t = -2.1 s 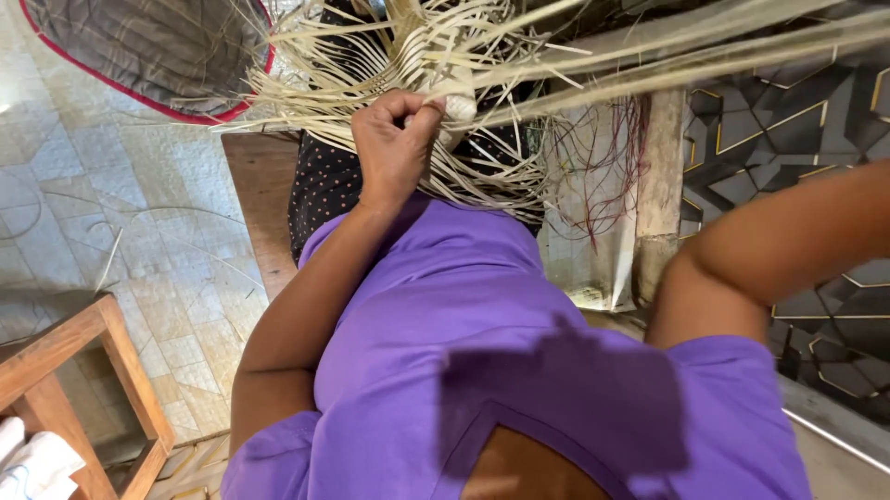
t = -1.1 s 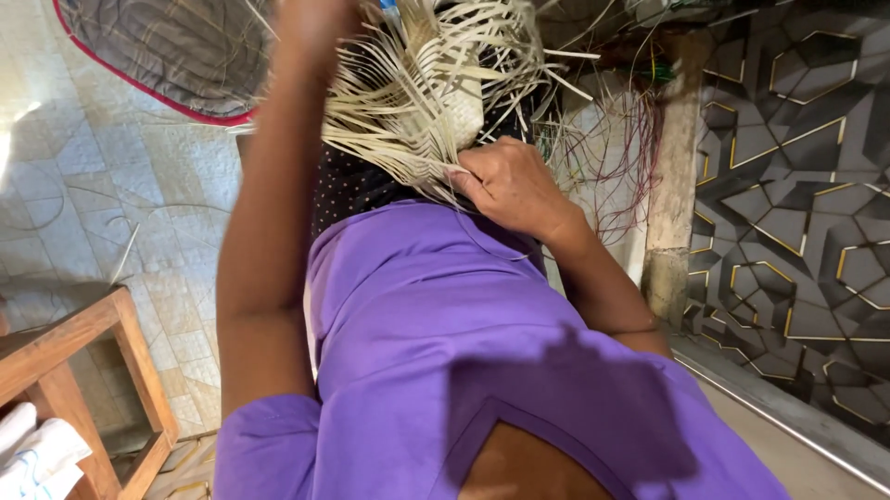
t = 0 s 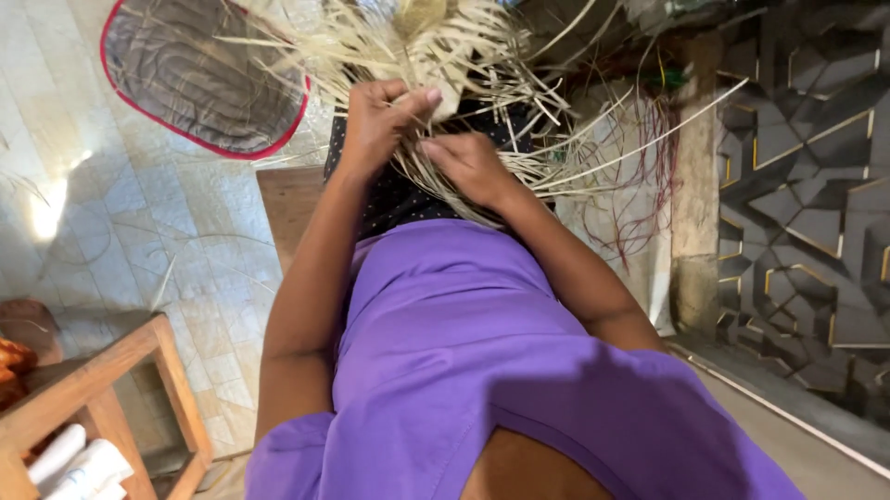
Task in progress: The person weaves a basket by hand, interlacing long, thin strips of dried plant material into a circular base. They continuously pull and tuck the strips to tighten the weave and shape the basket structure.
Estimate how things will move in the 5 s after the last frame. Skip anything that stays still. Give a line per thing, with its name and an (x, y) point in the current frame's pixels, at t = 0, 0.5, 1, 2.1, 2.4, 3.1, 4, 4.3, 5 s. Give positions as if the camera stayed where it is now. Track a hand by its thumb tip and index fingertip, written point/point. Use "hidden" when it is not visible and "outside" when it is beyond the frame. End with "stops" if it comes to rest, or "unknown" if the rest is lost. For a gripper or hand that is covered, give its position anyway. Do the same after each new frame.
partly woven straw basket: (424, 67) (419, 64) (394, 54) (426, 61) (429, 65) (436, 81) (426, 74) (412, 83) (422, 82)
left hand: (440, 88)/(414, 118) (427, 74)/(427, 87) (413, 73)/(400, 69) (431, 80)/(423, 70) (439, 84)/(431, 71) (451, 104)/(444, 79) (428, 101)/(423, 126) (369, 192)/(370, 197) (431, 122)/(432, 138)
right hand: (434, 142)/(440, 154) (663, 81)/(710, 48) (425, 63)/(397, 55) (676, 1)/(674, 10) (438, 51)/(453, 72) (290, 208)/(295, 216) (442, 116)/(477, 153) (423, 105)/(433, 157) (435, 118)/(444, 149)

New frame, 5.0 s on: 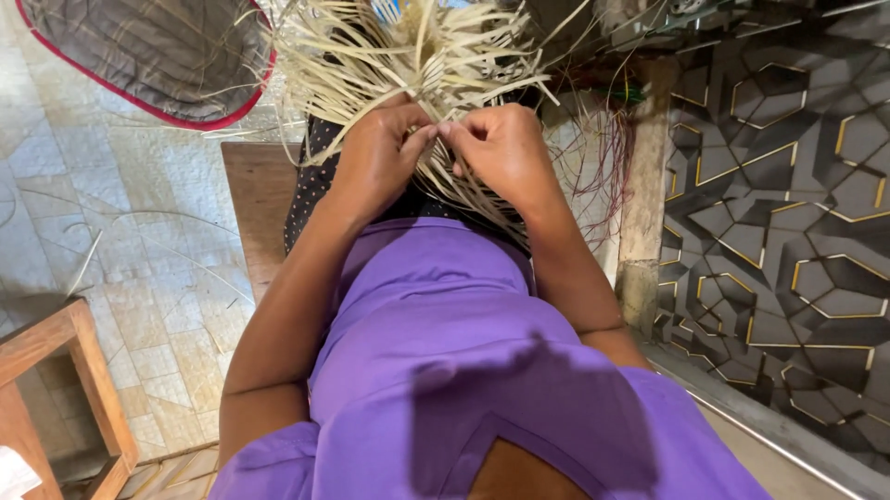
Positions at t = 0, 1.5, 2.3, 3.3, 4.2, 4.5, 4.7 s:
partly woven straw basket: (431, 83) (389, 88) (404, 89) (409, 85) (393, 82) (415, 83) (413, 90)
left hand: (435, 125)/(434, 142) (409, 126)/(409, 145) (416, 120)/(414, 136) (416, 118)/(410, 142) (413, 118)/(406, 141) (411, 112)/(409, 135) (408, 107)/(406, 147)
right hand: (442, 122)/(447, 154) (401, 111)/(405, 107) (459, 169)/(460, 172) (441, 146)/(452, 144) (404, 101)/(409, 93) (434, 138)/(435, 147) (432, 171)/(468, 182)

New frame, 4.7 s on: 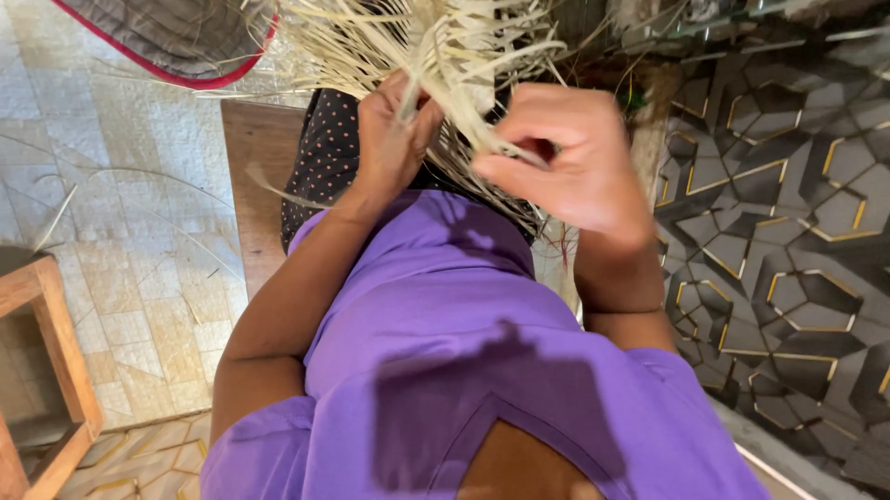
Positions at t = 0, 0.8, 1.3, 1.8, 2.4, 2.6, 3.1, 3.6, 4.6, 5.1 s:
partly woven straw basket: (445, 67) (431, 66) (438, 66) (450, 67) (450, 70) (449, 71) (442, 73) (456, 68) (456, 89) (464, 80)
left hand: (433, 87)/(426, 128) (458, 111)/(452, 122) (447, 102)/(439, 121) (457, 100)/(461, 95) (454, 92)/(447, 115) (459, 101)/(448, 127) (448, 93)/(428, 124) (453, 89)/(438, 121) outside (465, 94)/(443, 121)
right hand: (464, 152)/(498, 167) (441, 65)/(475, 93) (451, 85)/(462, 73) (476, 117)/(471, 122) (485, 132)/(501, 146) (472, 91)/(496, 112) (443, 59)/(474, 71) (457, 196)/(447, 165) (477, 184)/(485, 196) (475, 170)/(482, 185)

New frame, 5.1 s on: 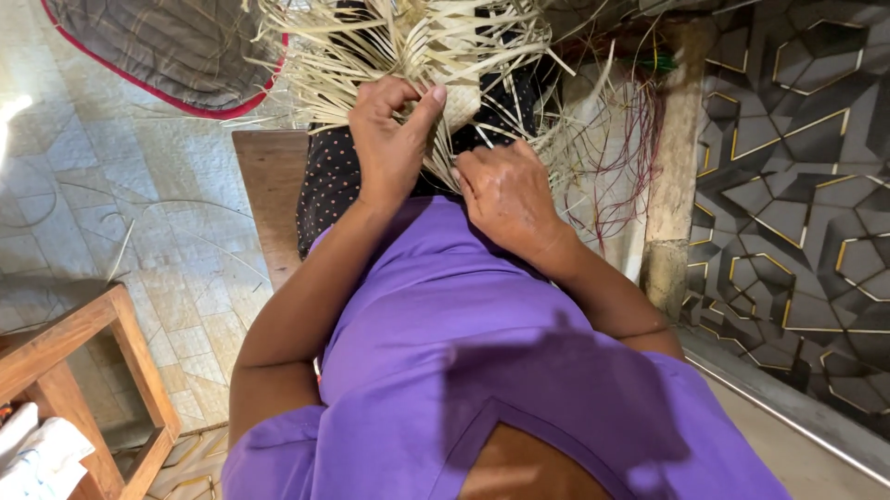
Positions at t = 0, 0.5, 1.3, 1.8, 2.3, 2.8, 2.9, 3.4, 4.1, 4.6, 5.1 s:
partly woven straw basket: (437, 76) (438, 76) (451, 76) (446, 78) (427, 63) (423, 58) (425, 61) (425, 71) (398, 70) stops
left hand: (438, 90)/(420, 121) (451, 92)/(443, 121) (466, 94)/(463, 104) (449, 90)/(430, 135) (406, 117)/(396, 75) (398, 33)/(394, 51) (410, 55)/(405, 75) (421, 98)/(421, 112) (411, 121)/(423, 131) (406, 105)/(415, 110) (412, 104)/(416, 120)
right hand: (460, 167)/(471, 180) (467, 75)/(465, 68) (306, 188)/(323, 199) (321, 219)/(320, 232) (482, 89)/(465, 96) (450, 117)/(459, 136) (447, 113)/(457, 132) (439, 101)/(438, 119) (414, 89)/(406, 85) (418, 108)/(432, 123) (441, 98)/(454, 135)

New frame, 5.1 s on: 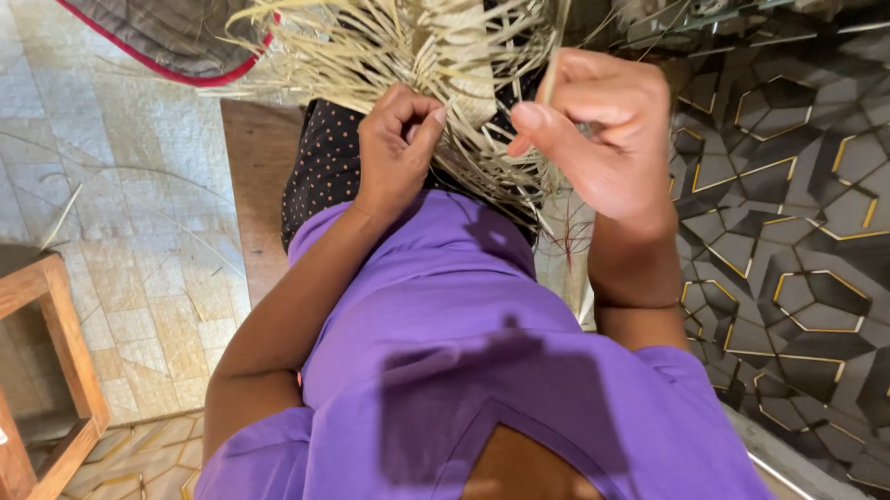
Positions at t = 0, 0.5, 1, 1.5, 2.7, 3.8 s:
partly woven straw basket: (445, 78) (445, 75) (427, 70) (434, 65) stops
left hand: (439, 108)/(441, 124) (450, 110)/(451, 128) (443, 107)/(442, 121) (440, 102)/(441, 120) (452, 108)/(447, 121) (436, 100)/(422, 123)
right hand: (499, 109)/(499, 146) (474, 129)/(480, 144) (425, 77)/(449, 84) (450, 91)/(464, 84) (451, 69)/(487, 90) (438, 87)/(444, 66)

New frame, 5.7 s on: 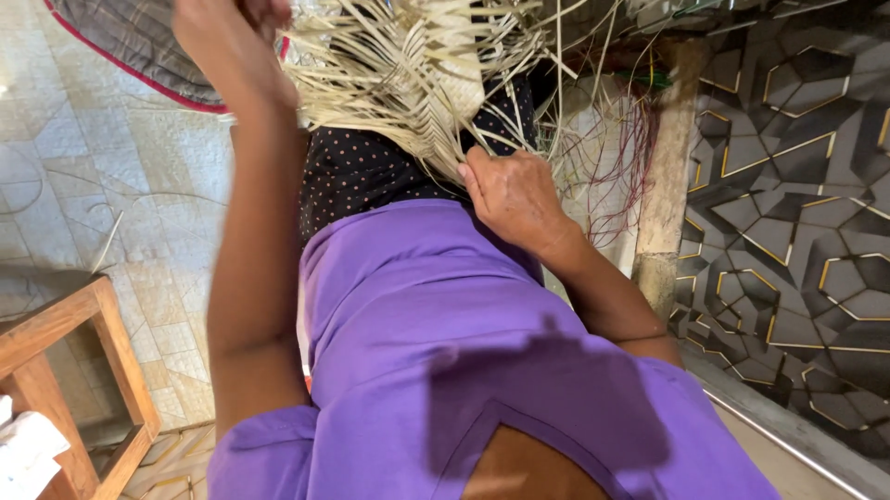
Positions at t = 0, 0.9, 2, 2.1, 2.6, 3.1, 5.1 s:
partly woven straw basket: (434, 83) (439, 80) (437, 93) (436, 93) (432, 93) (433, 85) (437, 62)
left hand: outside/(276, 37) (440, 95)/(414, 98) (424, 95)/(426, 96) (424, 90)/(421, 92) (397, 85)/(400, 89) (439, 93)/(427, 94) (392, 118)/(382, 103)
right hand: (464, 165)/(480, 179) (456, 175)/(484, 184) (472, 83)/(452, 81) (469, 79)/(448, 79) (466, 80)/(444, 74) (448, 71)/(467, 75) (338, 199)/(347, 193)

